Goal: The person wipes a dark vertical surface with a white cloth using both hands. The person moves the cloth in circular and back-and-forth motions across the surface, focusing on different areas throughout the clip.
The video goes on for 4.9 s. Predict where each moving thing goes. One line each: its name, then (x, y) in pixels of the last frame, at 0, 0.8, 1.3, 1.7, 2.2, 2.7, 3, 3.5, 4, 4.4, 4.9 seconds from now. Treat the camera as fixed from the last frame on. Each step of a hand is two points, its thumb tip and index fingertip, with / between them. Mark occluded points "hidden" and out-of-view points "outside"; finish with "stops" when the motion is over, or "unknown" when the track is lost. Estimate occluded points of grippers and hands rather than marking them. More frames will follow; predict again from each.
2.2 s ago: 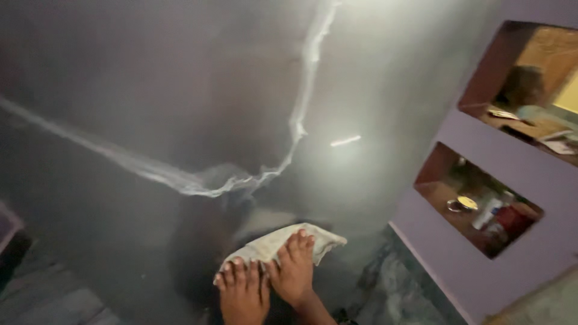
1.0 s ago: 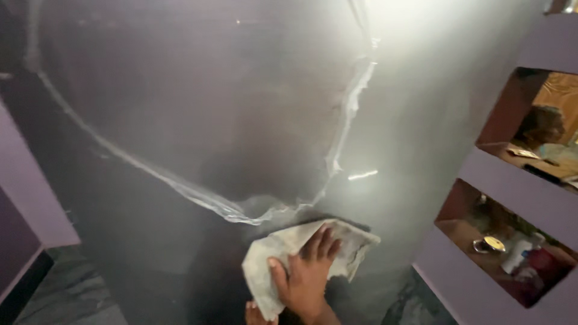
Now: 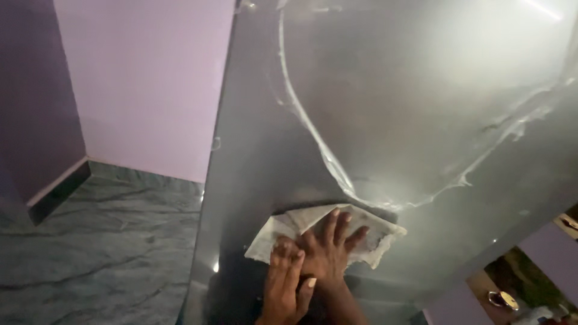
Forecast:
white cleaning cloth: (323, 235) (311, 243) (299, 246) (296, 240) (249, 227) (266, 259) (283, 245) (235, 279) (268, 287) (276, 268) (217, 289)
left hand: (311, 279)/(300, 252) (289, 259)/(280, 233) (277, 265)/(263, 241) (275, 266)/(260, 241) (232, 254)/(218, 233) (257, 277)/(244, 256) (266, 273)/(249, 248) (213, 270)/(199, 266) (267, 288)/(246, 277) (265, 278)/(241, 257) (192, 279)/(178, 275)
right hand: (282, 243)/(304, 218) (292, 240)/(303, 216) (266, 241)/(277, 215) (264, 233)/(273, 210) (214, 224)/(213, 198) (247, 267)/(245, 239) (257, 242)/(264, 219) (217, 282)/(202, 264) (273, 292)/(266, 271) (265, 265)/(268, 246) (212, 301)/(196, 273)

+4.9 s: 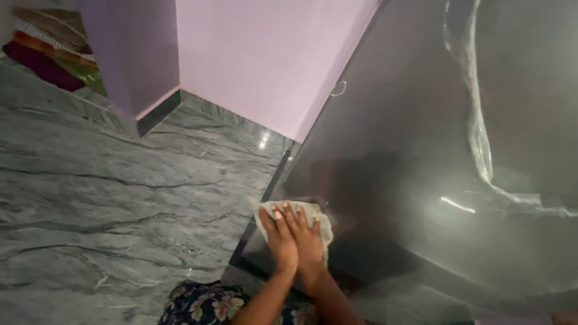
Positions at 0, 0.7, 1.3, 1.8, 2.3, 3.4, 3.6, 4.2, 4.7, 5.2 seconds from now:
white cleaning cloth: (294, 228) (361, 243) (356, 250) (357, 269) (451, 258) (475, 280) (480, 282) (485, 286) (496, 294) (508, 308)
left hand: (278, 214)/(261, 208) (370, 247)/(342, 227) (369, 264)/(338, 239) (383, 290)/(349, 260) (453, 298)/(430, 253) (485, 315)/(465, 269) (487, 318)/(464, 270) (490, 324)/(476, 277) outside/(467, 295) outside/(465, 304)
right hand: (286, 238)/(276, 210) (359, 253)/(366, 230) (347, 252)/(360, 239) (351, 282)/(356, 261) (437, 251)/(464, 236) (472, 275)/(487, 264) (479, 275)/(492, 266) (479, 283)/(495, 270) (515, 296)/(543, 287) (528, 299)/outside

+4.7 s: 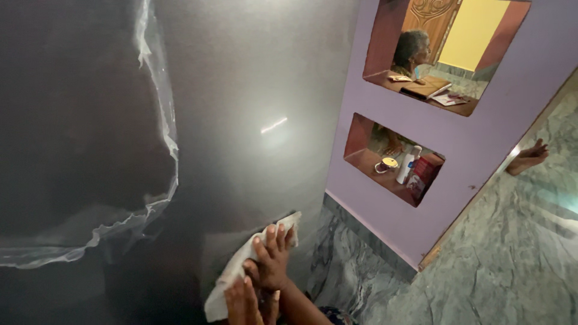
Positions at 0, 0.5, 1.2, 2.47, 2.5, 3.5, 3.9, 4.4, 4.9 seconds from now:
white cleaning cloth: (252, 262) (279, 250) (255, 247) (257, 213) (259, 214) (287, 169) (240, 207) (274, 190) (258, 232)
left hand: (276, 295)/(245, 278) (293, 293)/(271, 265) (270, 285)/(253, 262) (289, 221)/(289, 192) (286, 223)/(286, 193) (307, 189)/(317, 153) (254, 217)/(260, 184) (294, 198)/(298, 164) (271, 236)/(279, 210)
right hand: (250, 260)/(257, 236) (267, 245)/(291, 222) (237, 254)/(276, 213) (296, 213)/(304, 195) (293, 214)/(302, 196) (310, 206)/(314, 190) (274, 213)/(280, 201) (298, 205)/(308, 188) (276, 224)/(284, 225)

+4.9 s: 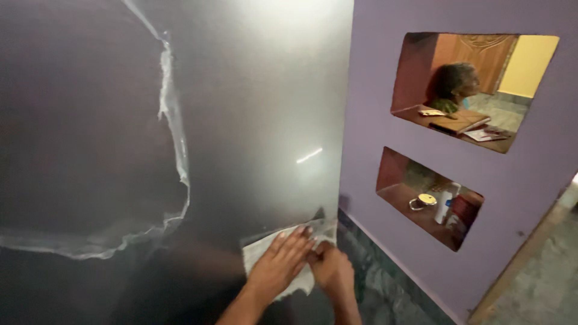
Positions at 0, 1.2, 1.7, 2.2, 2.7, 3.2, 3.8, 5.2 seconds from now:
white cleaning cloth: (289, 257) (269, 250) (203, 253) (273, 215) (235, 204) (313, 151) (287, 249) (258, 272)
left hand: (302, 263)/(311, 237) (272, 263)/(276, 243) (219, 259)/(196, 239) (290, 220)/(284, 191) (257, 210)/(243, 177) (329, 161)/(327, 124) (296, 258)/(296, 231) (268, 282)/(271, 259)
right hand: (307, 251)/(317, 253) (274, 247)/(294, 234) (200, 282)/(223, 243) (296, 232)/(312, 212) (260, 252)/(280, 220) (331, 238)/(347, 212) (306, 235)/(313, 226) (264, 270)/(275, 257)

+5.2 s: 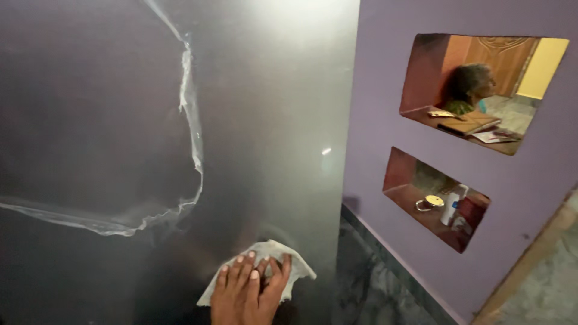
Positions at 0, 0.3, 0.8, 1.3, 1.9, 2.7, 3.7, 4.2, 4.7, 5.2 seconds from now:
white cleaning cloth: (257, 272) (262, 247) (291, 252) (229, 292) (219, 251) (183, 307) (169, 318) (109, 312) (127, 313) outside
left hand: (267, 282)/(271, 260) (267, 255)/(268, 232) (300, 256)/(303, 236) (234, 304)/(226, 285) (235, 244)/(218, 221) (182, 323)/(167, 305) (181, 312)/(163, 297) (122, 302)/(79, 292) (149, 292)/(116, 283) outside
right hand: (263, 270)/(274, 258) (274, 256)/(284, 236) (304, 252)/(324, 238) (230, 287)/(244, 264) (250, 257)/(256, 237) (178, 315)/(184, 292) (178, 319)/(182, 311) (143, 321)/(144, 296) (159, 313)/(157, 293) outside/(134, 323)

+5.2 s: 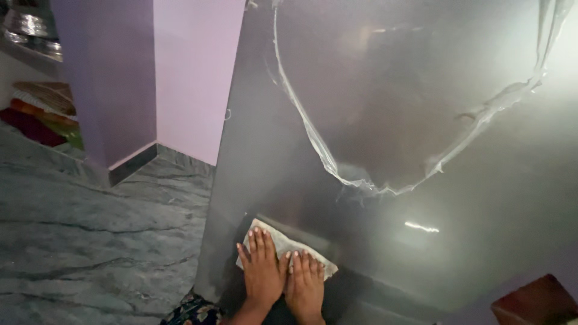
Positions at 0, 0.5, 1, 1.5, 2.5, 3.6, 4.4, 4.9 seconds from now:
white cleaning cloth: (284, 254) (280, 211) (247, 240) (260, 202) (256, 257) (392, 323) outside outside
left hand: (287, 252)/(264, 231) (314, 215)/(304, 180) (261, 229)/(236, 206) (292, 208)/(279, 173) (263, 253)/(232, 233) (376, 315)/(373, 297) outside/(419, 319) outside
right hand: (291, 272)/(298, 253) (287, 252)/(307, 234) (265, 265)/(268, 242) (270, 256)/(283, 233) (265, 273)/(269, 256) (379, 313)/(405, 311) outside outside

